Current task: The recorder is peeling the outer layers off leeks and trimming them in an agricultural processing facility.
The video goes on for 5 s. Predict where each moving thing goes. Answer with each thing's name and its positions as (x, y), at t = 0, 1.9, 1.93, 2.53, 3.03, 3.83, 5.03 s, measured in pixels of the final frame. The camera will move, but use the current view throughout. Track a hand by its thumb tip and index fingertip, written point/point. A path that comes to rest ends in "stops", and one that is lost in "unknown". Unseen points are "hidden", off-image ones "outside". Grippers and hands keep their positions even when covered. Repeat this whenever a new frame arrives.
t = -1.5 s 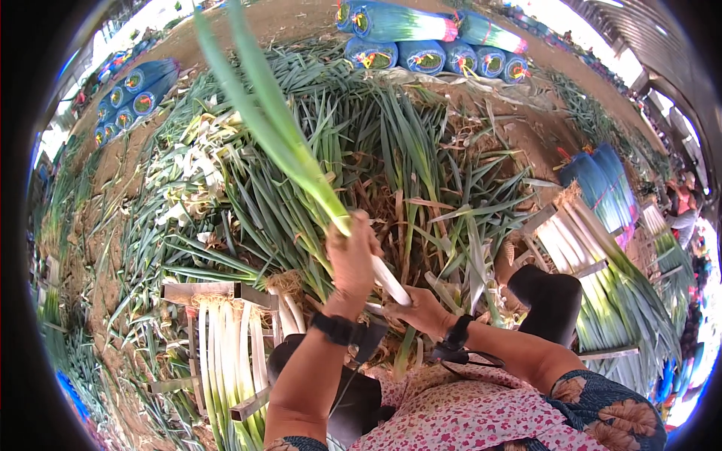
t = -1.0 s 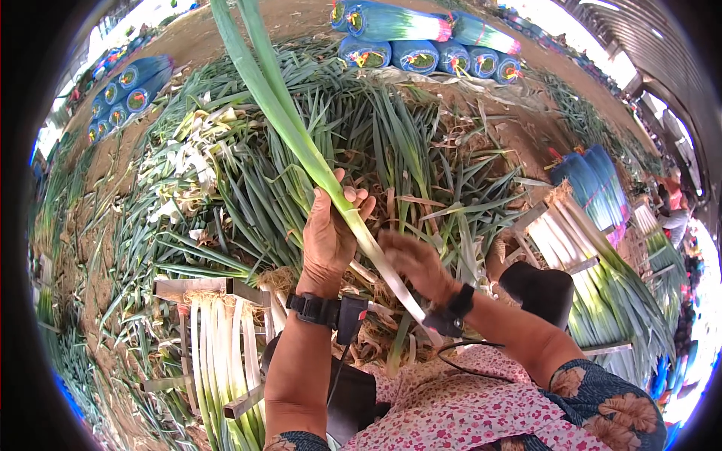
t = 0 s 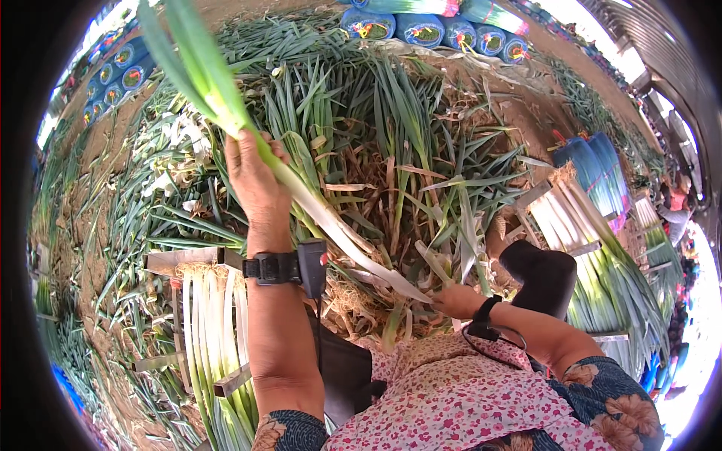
leek with broad fan of green leaves: (424, 158) (424, 158) (424, 158) (429, 158) (417, 151) (384, 195) (358, 187)
left hand: (243, 129)/(252, 123) (210, 403)/(211, 404) (196, 408)/(199, 409) (346, 176)/(347, 174) (364, 181)/(371, 180) (382, 180)/(384, 171) (352, 177)/(348, 165)
right hand: (437, 306)/(443, 303) (434, 276)/(434, 275) (430, 275)/(431, 274) (423, 228)/(426, 223) (415, 219)/(418, 217) (389, 230)/(384, 208) (371, 203)/(371, 184)

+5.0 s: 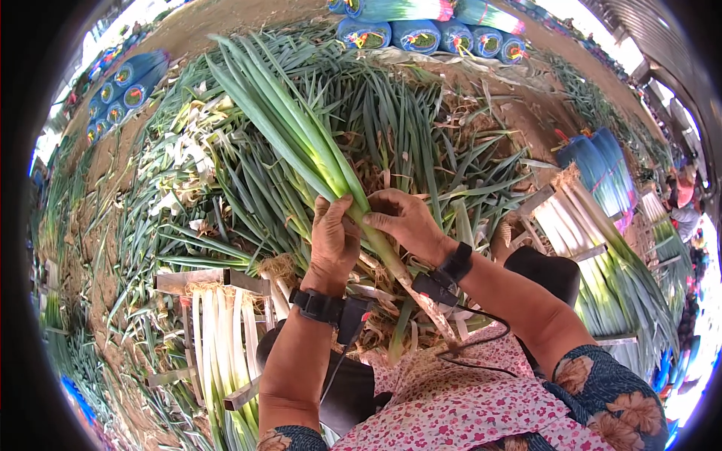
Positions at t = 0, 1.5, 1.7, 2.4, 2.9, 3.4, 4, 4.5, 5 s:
leek with broad fan of green leaves: (354, 205) (337, 203) (342, 205) (335, 204) (327, 202) (325, 206) (304, 201) (274, 195) (292, 200)
left hand: (348, 196)/(344, 183) (323, 184)/(338, 176) (331, 186)/(347, 179) (333, 183)/(336, 182) (297, 179)/(328, 171) (313, 185)/(324, 184) (303, 184)/(306, 179) (243, 176)/(261, 175) (260, 177)/(303, 183)
right hand: (368, 221)/(368, 201) (368, 250)/(373, 240) (364, 232)/(368, 217) (368, 239)/(370, 230) (377, 269)/(379, 251) (367, 250)/(373, 236) (380, 266)/(383, 262) (473, 311)/(472, 308) (360, 252)/(358, 244)

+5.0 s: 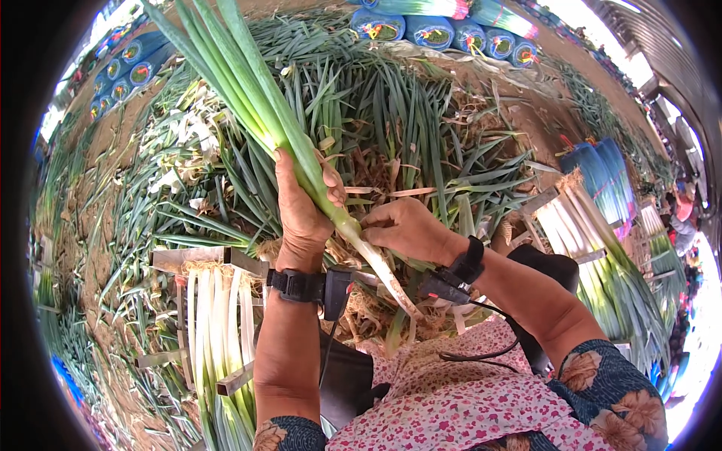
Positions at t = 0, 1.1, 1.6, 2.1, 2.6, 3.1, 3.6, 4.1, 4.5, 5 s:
leek with broad fan of green leaves: (309, 175) (261, 173) (298, 163) (313, 174) (315, 167) (322, 171) (317, 171) (308, 175) (282, 177) (259, 166)
left hand: (276, 149)/(319, 160) (246, 151)/(274, 152) (282, 153)/(301, 134) (303, 155)/(304, 137) (293, 158)/(313, 154) (300, 158)/(319, 152) (297, 158)/(312, 159) (291, 158)/(305, 160) (256, 158)/(274, 151) (231, 160)/(259, 136)
right hand: (370, 236)/(367, 228) (457, 275)/(457, 266) (374, 247)/(369, 237) (353, 221)/(360, 207) (353, 217)/(361, 201) (351, 216)/(358, 203) (350, 215)/(356, 200) (351, 218)/(358, 210) (392, 277)/(395, 277) (421, 270)/(420, 265)

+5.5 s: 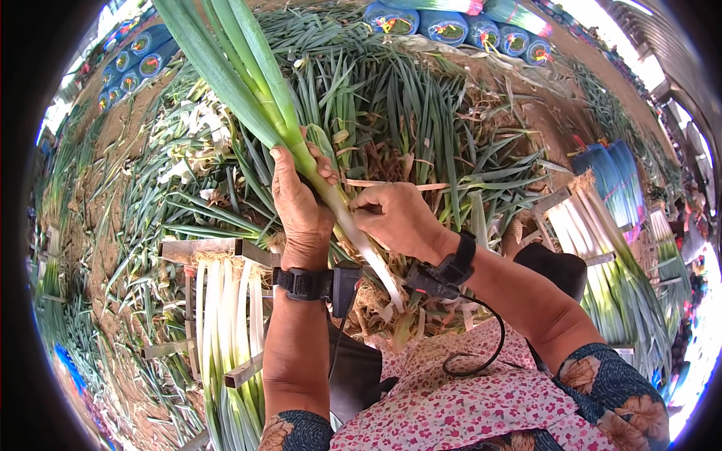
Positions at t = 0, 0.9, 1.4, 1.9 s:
leek with broad fan of green leaves: (303, 159) (225, 170) (238, 195) (140, 362)
left hand: (272, 147)/(306, 130) (200, 168)/(227, 148) (220, 178)/(237, 179) (147, 345)/(125, 351)
right hand: (358, 219)/(358, 208) (480, 307)/(476, 296) (466, 259)/(449, 261) (489, 262)/(483, 259)

